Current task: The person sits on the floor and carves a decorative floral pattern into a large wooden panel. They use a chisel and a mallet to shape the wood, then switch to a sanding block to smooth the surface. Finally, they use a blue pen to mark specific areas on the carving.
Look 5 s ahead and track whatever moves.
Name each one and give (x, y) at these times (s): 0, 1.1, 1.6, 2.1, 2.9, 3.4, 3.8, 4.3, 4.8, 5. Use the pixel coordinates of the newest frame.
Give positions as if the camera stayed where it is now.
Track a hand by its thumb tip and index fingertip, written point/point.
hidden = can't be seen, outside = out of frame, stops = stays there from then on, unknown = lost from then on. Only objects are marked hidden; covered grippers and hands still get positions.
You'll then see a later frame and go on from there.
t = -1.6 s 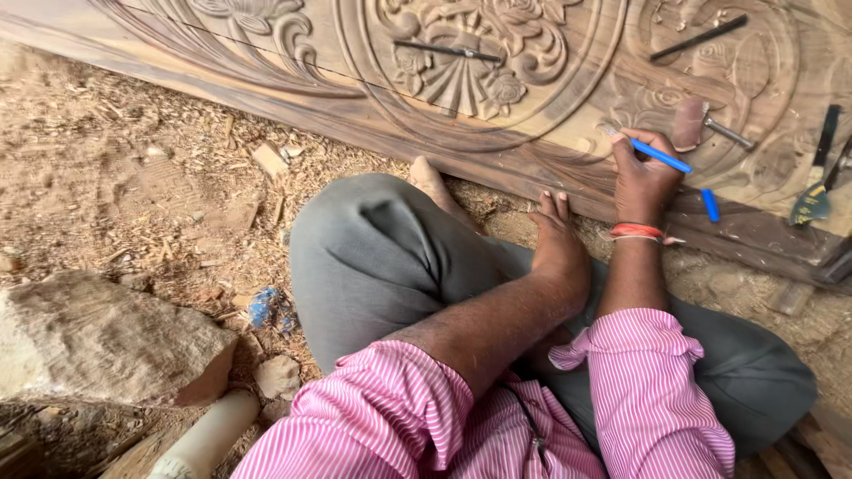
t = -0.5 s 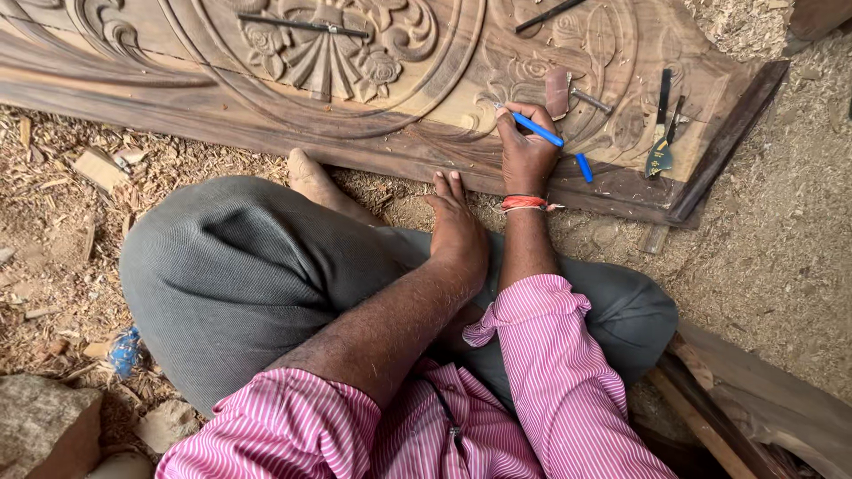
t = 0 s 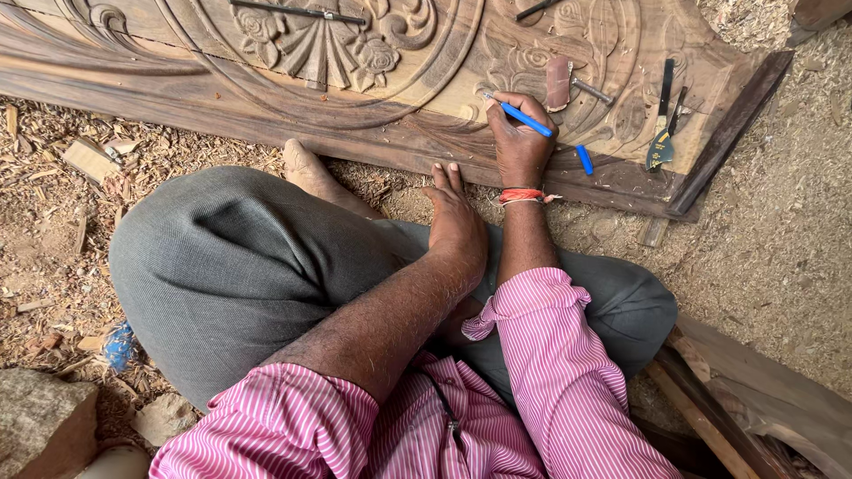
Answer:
right hand: (493, 104)/(497, 97) (502, 105)/(506, 103) (501, 110)/(506, 111) (493, 118)/(497, 119) (492, 116)/(496, 115) (495, 113)/(500, 114) (502, 106)/(508, 107) (501, 101)/(507, 97) (496, 95)/(503, 87) (492, 97)/(497, 90)

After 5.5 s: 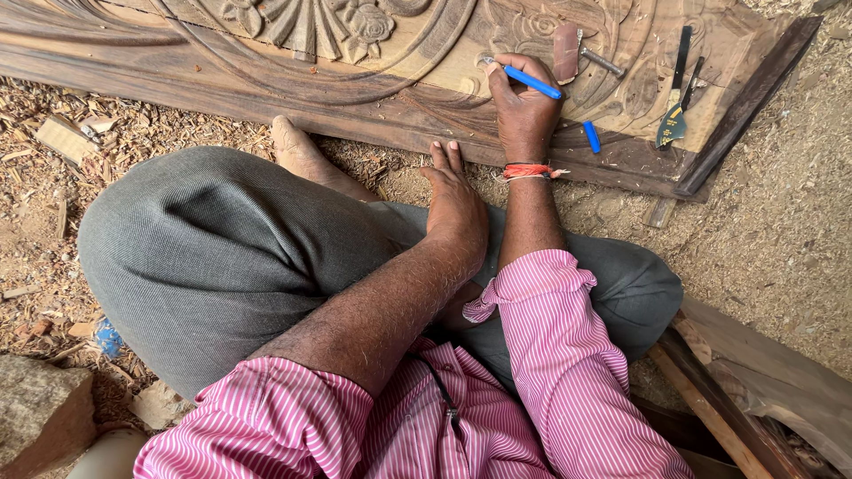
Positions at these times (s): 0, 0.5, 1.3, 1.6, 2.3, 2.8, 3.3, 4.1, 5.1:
blue pen: (526, 80) (534, 79) (555, 83) (554, 87) (554, 92) (544, 93) (546, 94) (541, 96) (655, 122)
left hand: (469, 216)/(458, 171) (470, 219)/(458, 171) (472, 211)/(458, 167) (470, 210)/(459, 165) (471, 209)/(458, 165) (470, 209)/(458, 163) (471, 210)/(460, 164) (474, 208)/(460, 164) (627, 295)/(605, 273)
right hand: (493, 67)/(498, 61) (500, 67)/(505, 60) (517, 69)/(522, 65) (516, 74)/(520, 75) (516, 83)/(517, 85) (504, 88)/(507, 92) (504, 89)/(508, 91) (497, 93)/(500, 94) (709, 117)/(693, 96)

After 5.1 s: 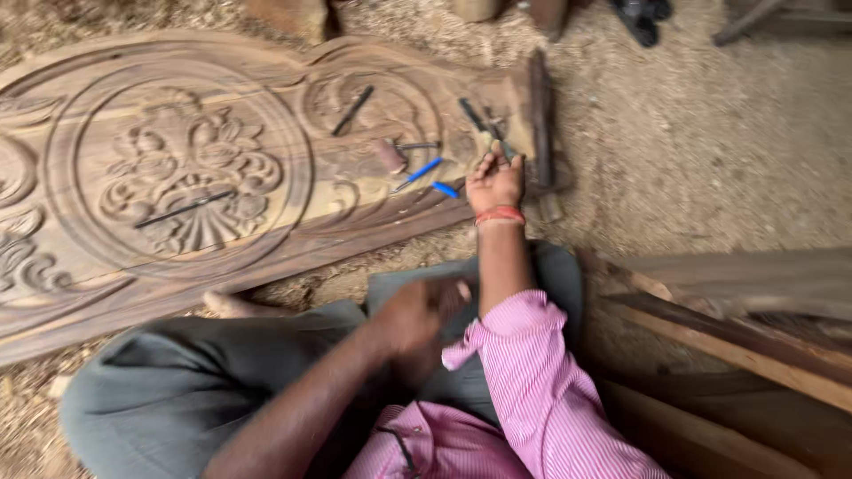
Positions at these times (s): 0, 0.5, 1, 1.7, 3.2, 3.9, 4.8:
dark wooden mallet stick: (541, 120) (541, 120) (541, 120) hidden outside outside (496, 229)
thin steel chisel: (184, 209) (184, 209) (184, 209) (218, 192) (353, 262) (296, 256) (28, 351)
left hand: (466, 295)/(467, 290) (566, 426)/(560, 393) (558, 413)/(523, 427) (231, 192)/(219, 197) (358, 247)/(350, 257) (306, 254)/(298, 253) (54, 334)/(46, 342)
right hand: (524, 154)/(496, 150) (624, 189)/(596, 171) (601, 153)/(575, 167) (510, 159)/(529, 162) (711, 267)/(759, 200) (638, 304)/(671, 246) (476, 261)/(488, 250)

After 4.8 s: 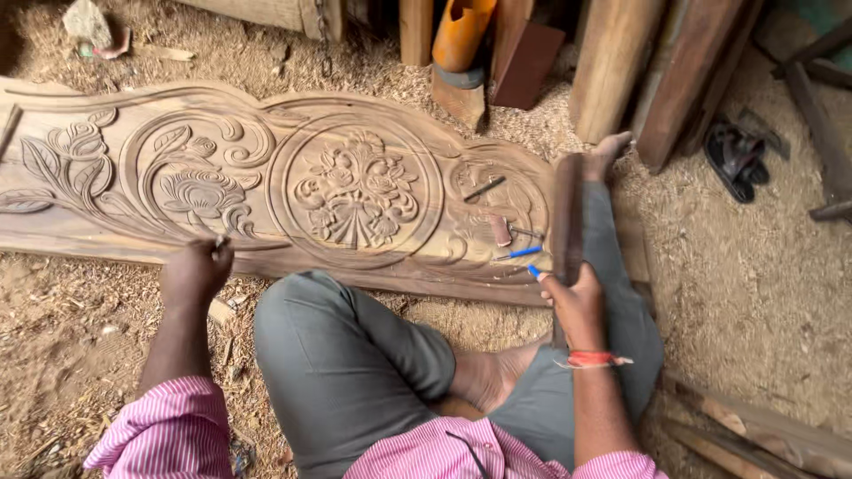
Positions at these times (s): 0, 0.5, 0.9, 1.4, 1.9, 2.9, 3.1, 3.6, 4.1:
dark wooden mallet stick: (567, 246) (439, 231) (437, 243) (438, 246) (554, 199) (497, 174) (448, 151) (434, 146) (453, 156)
thin steel chisel: (221, 242) (207, 237) (230, 237) (246, 254) (295, 229) (409, 169) (401, 166) (396, 166) (402, 173)
left hand: (228, 244)/(218, 249) (231, 250)/(223, 250) (242, 253)/(236, 252) (248, 259)/(242, 266) (283, 201)/(291, 207) (423, 191)/(416, 186) (423, 190)/(416, 186) (424, 192)/(420, 191) (427, 187)/(424, 182)
right hand: (543, 273)/(555, 268) (451, 274)/(469, 258) (444, 281)/(470, 258) (455, 287)/(470, 264) (532, 243)/(540, 237) (489, 227)/(500, 221) (459, 193)/(479, 159) (444, 162)/(452, 147) (468, 171)/(480, 168)

